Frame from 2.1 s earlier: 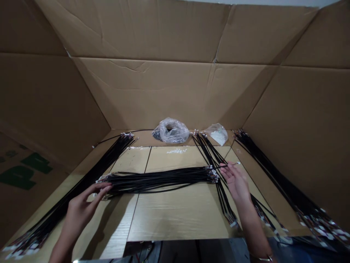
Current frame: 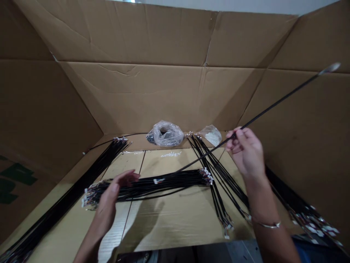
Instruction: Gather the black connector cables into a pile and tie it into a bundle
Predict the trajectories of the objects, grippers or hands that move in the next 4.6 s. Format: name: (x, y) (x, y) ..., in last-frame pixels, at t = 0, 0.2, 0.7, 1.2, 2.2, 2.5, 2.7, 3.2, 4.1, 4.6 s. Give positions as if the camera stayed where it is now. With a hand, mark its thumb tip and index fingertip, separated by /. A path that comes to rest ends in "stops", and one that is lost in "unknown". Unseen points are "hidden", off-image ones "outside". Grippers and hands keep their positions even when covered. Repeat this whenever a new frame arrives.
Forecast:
black cable with white connectors: (246, 125) (212, 152) (212, 162) (212, 172) (153, 179) (152, 179) (152, 179) hidden hidden hidden
black cable with white connectors: hidden hidden hidden hidden hidden hidden hidden (220, 170) (237, 129) (198, 172)
left hand: (118, 182)/(133, 173) (125, 183)/(153, 177) (158, 201)/(159, 183) (150, 201)/(153, 197) (97, 186)/(99, 185) (94, 186)/(96, 185) (94, 186)/(96, 186) (91, 187)/(92, 186) (120, 190)/(126, 182) (147, 191)/(162, 190)
right hand: (236, 131)/(237, 134) (212, 153)/(212, 155) (211, 163)/(210, 165) (219, 168)/(218, 168) (208, 171)/(209, 170) (205, 171)/(209, 172) (203, 171)/(206, 174) (208, 163)/(210, 166) (238, 124)/(237, 122) (205, 162)/(205, 161)

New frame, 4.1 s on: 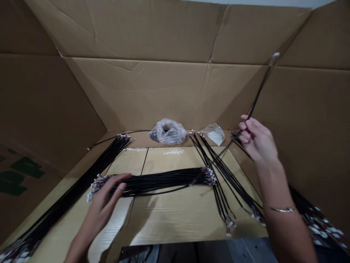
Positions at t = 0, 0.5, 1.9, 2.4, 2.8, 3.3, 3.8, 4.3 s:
black cable with white connectors: (243, 127) (202, 170) (162, 179) (155, 175) hidden hidden hidden hidden
black cable with white connectors: hidden hidden hidden hidden hidden (215, 165) (228, 141) (211, 164)
left hand: (125, 186)/(130, 178) (152, 187)/(166, 187) (97, 189)/(92, 190) (95, 183)/(93, 184) (93, 181)/(90, 182) (78, 193)/(78, 194) (85, 193)/(84, 191) (138, 194)/(145, 180)
right hand: (244, 122)/(243, 120) (209, 161)/(209, 160) (222, 163)/(223, 163) (210, 165)/(212, 169) (215, 165)/(215, 166) (206, 158)/(206, 158) (225, 137)/(223, 138) (217, 158)/(218, 159)

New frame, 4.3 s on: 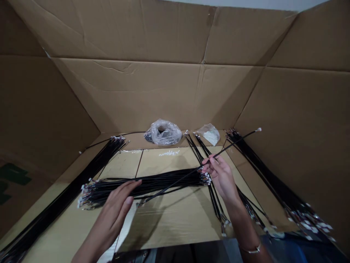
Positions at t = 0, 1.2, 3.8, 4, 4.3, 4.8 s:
black cable with white connectors: (203, 164) (179, 178) hidden hidden hidden hidden
black cable with white connectors: hidden hidden (259, 135) (226, 157) (217, 165) (215, 167)
left hand: (129, 198)/(138, 183) (117, 206)/(120, 202) unknown
right hand: (209, 158)/(211, 159) (209, 164)/(210, 163) (267, 127)/(270, 130) (230, 153)/(232, 156) (217, 163)/(219, 164) (219, 166)/(220, 166)

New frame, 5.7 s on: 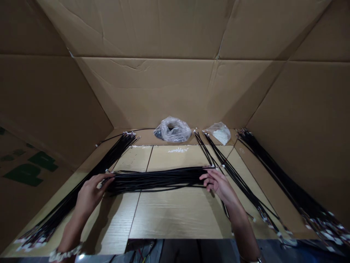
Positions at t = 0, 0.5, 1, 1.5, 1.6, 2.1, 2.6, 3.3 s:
black cable with white connectors: hidden hidden (229, 171) (253, 146) (256, 144) (226, 149) (208, 165) (189, 166)
left hand: (114, 180)/(115, 177) (114, 179)/(113, 176) (118, 188)/(119, 183) (126, 185)/(126, 180) (128, 185)/(129, 180) (163, 183)/(171, 180) (163, 190)/(165, 190) (129, 186)/(126, 184)
right hand: (207, 172)/(204, 171) (227, 173)/(226, 173) (224, 168)/(222, 171) (247, 143)/(242, 141) (248, 140)/(244, 138) (221, 152)/(220, 151) (211, 163)/(210, 160) (232, 161)/(229, 163)

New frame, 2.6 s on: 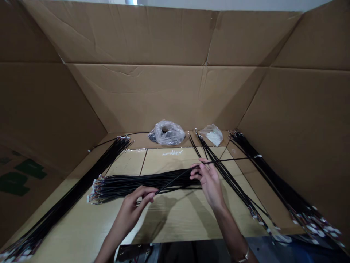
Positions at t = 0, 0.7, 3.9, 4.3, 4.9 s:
black cable with white connectors: (198, 166) (180, 168) hidden hidden hidden
black cable with white connectors: hidden hidden (224, 148) (217, 151) (166, 154)
left hand: (154, 193)/(157, 193) (121, 190)/(118, 188) unknown
right hand: (201, 164)/(200, 161) (221, 162)/(219, 164) (222, 145)/(217, 144) (219, 156)/(213, 153) (181, 167)/(177, 164)

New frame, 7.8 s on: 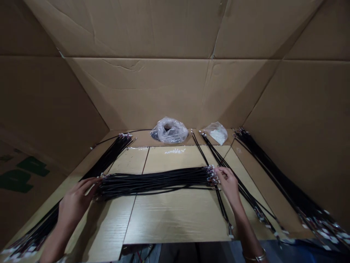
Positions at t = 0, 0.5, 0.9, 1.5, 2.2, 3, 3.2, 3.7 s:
black cable with white connectors: hidden hidden (227, 170) (250, 140) (220, 166) (220, 173) (220, 173) (215, 176)
left hand: (100, 183)/(101, 183) (86, 198)/(89, 199) (94, 212)/(96, 210) (91, 213)/(93, 210) (181, 205)/(183, 189) (181, 202)/(183, 200) (178, 203)/(181, 200) (164, 208)/(166, 202)
right hand: (216, 169)/(214, 171) (223, 167)/(223, 169) (222, 167)/(219, 168) (246, 135)/(244, 134) (227, 152)/(231, 152) (228, 163)/(230, 164) (227, 164)/(230, 164) (231, 165)/(231, 164)

